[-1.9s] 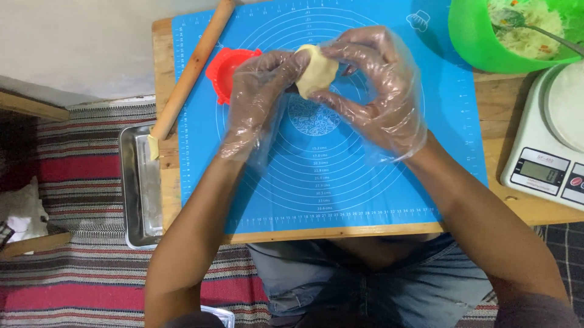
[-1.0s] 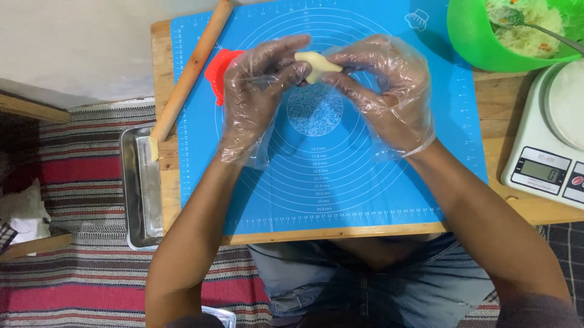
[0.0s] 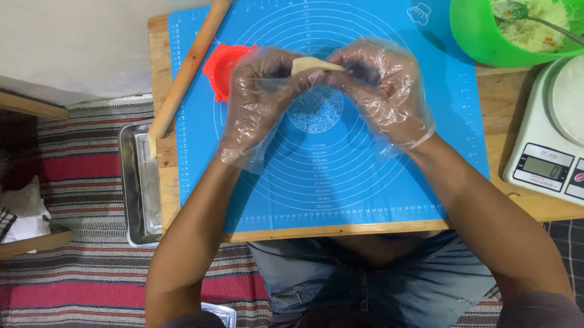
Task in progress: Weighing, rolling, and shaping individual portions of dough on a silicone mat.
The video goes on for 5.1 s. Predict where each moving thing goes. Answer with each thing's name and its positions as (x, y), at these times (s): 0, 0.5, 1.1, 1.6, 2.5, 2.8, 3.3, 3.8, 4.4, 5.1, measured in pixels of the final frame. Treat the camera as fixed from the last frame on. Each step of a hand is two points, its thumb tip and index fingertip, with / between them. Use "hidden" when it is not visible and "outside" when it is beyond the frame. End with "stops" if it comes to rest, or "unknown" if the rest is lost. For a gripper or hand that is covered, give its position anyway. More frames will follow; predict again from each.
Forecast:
pale dough piece: (313, 66) (306, 79) (318, 78) (324, 87) (330, 73) (326, 79) (323, 73) (324, 72) (327, 71) (322, 65)
left hand: (321, 77)/(311, 68) (313, 72)/(306, 71) (311, 72)/(310, 72) (318, 77)/(314, 70) (330, 93)/(324, 72) (319, 82)/(318, 69) (315, 77)/(310, 64) (326, 86)/(318, 71) (329, 92)/(328, 75) (310, 70)/(306, 64)
right hand: (323, 80)/(327, 65) (316, 90)/(319, 82) (322, 82)/(322, 63) (326, 78)/(329, 55) (337, 59)/(345, 53) (321, 84)/(324, 67) (332, 67)/(333, 55) (332, 64)/(334, 59) (335, 60)/(332, 59) (345, 46)/(336, 45)

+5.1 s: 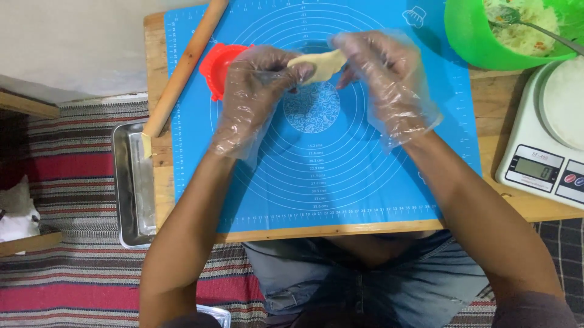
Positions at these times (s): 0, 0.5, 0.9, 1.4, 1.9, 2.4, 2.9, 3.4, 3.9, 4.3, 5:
pale dough piece: (319, 66) (310, 71) (314, 68) (313, 77) (306, 65) (304, 64) (318, 66) (326, 68) (320, 62) (319, 59) (306, 60)
left hand: (308, 71)/(303, 65) (320, 85)/(319, 61) (313, 80)/(311, 64) (305, 65)/(302, 57) (304, 62)/(294, 55) (292, 56)/(293, 50) (304, 70)/(306, 52) (312, 70)/(314, 54) (300, 60)/(314, 48) (299, 60)/(313, 38) (288, 64)/(295, 39)
right hand: (343, 47)/(333, 46) (325, 73)/(323, 64) (327, 76)/(328, 60) (322, 82)/(328, 59) (316, 78)/(319, 58) (333, 94)/(316, 72) (317, 85)/(326, 63) (325, 80)/(331, 60) (338, 66)/(337, 47) (337, 71)/(341, 48) (299, 117)/(315, 16)

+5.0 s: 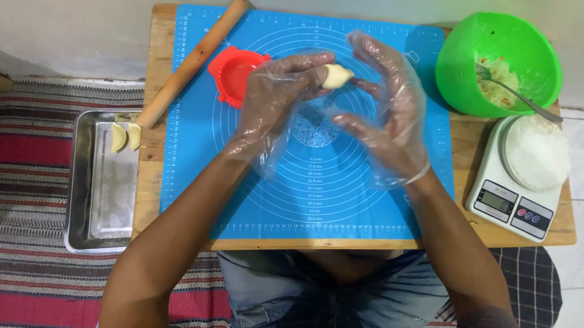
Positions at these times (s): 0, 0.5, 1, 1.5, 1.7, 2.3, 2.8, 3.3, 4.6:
pale dough piece: (336, 77) (334, 82) (331, 89) (329, 95) (313, 85) (289, 74) (320, 91) (343, 78) (347, 80)
left hand: (322, 77)/(326, 57) (371, 144)/(349, 137) (387, 175)/(386, 178) (324, 76)/(346, 83) (315, 62)/(327, 69) (286, 48)/(290, 28) (303, 55)/(344, 62) (328, 80)/(330, 63) (331, 87)/(325, 56)
right hand: (330, 126)/(364, 40) (366, 80)/(441, 21) (325, 105)/(453, 34) (398, 72)/(471, 34) (328, 117)/(346, 99) (281, 171)/(284, 174) (321, 99)/(335, 74) (352, 92)/(378, 64) (346, 95)/(384, 66)

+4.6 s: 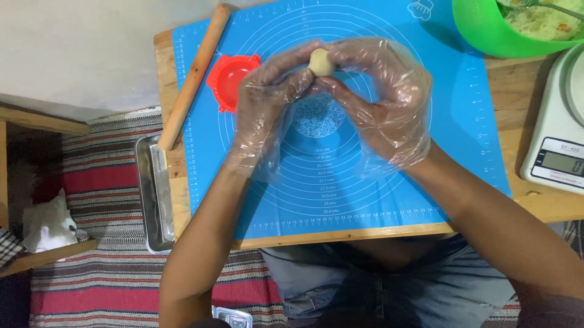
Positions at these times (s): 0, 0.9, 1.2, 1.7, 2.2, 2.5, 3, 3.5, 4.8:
pale dough piece: (321, 62) (318, 71) (311, 66) (318, 63) (311, 68) (325, 70) (317, 80) (324, 69) (329, 63)
left hand: (308, 74)/(300, 40) (311, 75)/(310, 70) (296, 66)/(300, 57) (293, 64)/(311, 44) (300, 71)/(297, 61) (307, 75)/(315, 40) (302, 74)/(309, 67) (312, 79)/(313, 61) (302, 66)/(315, 54)
right hand: (321, 80)/(349, 39) (319, 82)/(326, 58) (304, 89)/(321, 57) (317, 78)/(335, 51) (304, 90)/(323, 49) (310, 82)/(326, 53) (295, 105)/(323, 57) (320, 81)/(325, 54) (321, 78)/(332, 49)

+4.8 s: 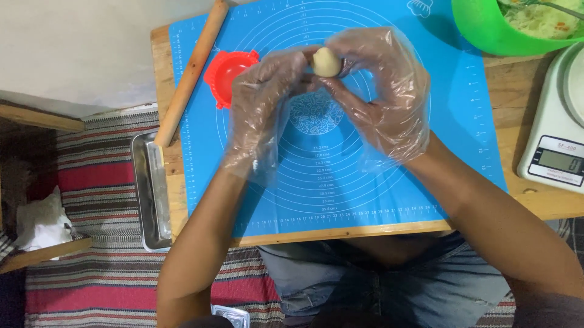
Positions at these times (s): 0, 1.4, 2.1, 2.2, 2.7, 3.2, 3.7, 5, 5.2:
pale dough piece: (327, 62) (312, 75) (315, 78) (318, 76) (317, 72) (319, 68) (320, 82) (323, 104) (324, 107)
wooden rolling pin: (192, 73) (192, 73) (192, 73) (192, 73) (192, 73) (192, 73) (192, 73) (192, 33) (195, 47)
left hand: (300, 65)/(313, 53) (294, 67)/(308, 63) (302, 73)/(305, 60) (297, 69)/(311, 64) (300, 63)/(311, 47) (305, 70)/(309, 48) (314, 76)/(314, 58) (227, 18)/(196, 19) (208, 52)/(194, 31)
right hand: (319, 77)/(329, 48) (309, 89)/(318, 58) (306, 91)/(313, 63) (309, 87)/(318, 62) (311, 86)/(322, 53) (310, 79)/(327, 47) (311, 83)/(316, 58) (324, 113)/(314, 106) (313, 105)/(311, 89)

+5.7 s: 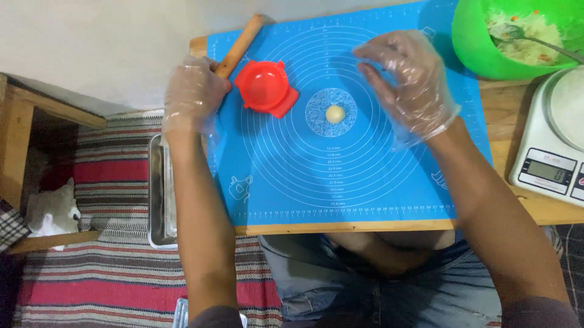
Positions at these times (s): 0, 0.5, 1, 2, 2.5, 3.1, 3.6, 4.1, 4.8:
wooden rolling pin: (222, 73) (337, 104) (345, 104) (337, 115) (341, 123) (341, 131) (343, 136) (339, 114) (335, 106)
red plastic dumpling mold: (266, 87) (276, 94) (255, 66) (240, 67) stops
left hand: (219, 82)/(219, 74) (282, 85)/(275, 62) (266, 69)/(249, 43) (326, 97)/(325, 70) (330, 113)/(328, 81) (336, 135)/(336, 98) (338, 141)/(341, 104) (334, 93)/(322, 61) (330, 79)/(322, 65)
right hand: (360, 61)/(360, 55) (354, 85)/(354, 86) (366, 108)/(360, 95) (354, 118)/(343, 106) (351, 125)/(346, 114) (358, 132)/(354, 130) (361, 137)/(359, 136) (349, 84)/(359, 60) (349, 72)/(359, 49)

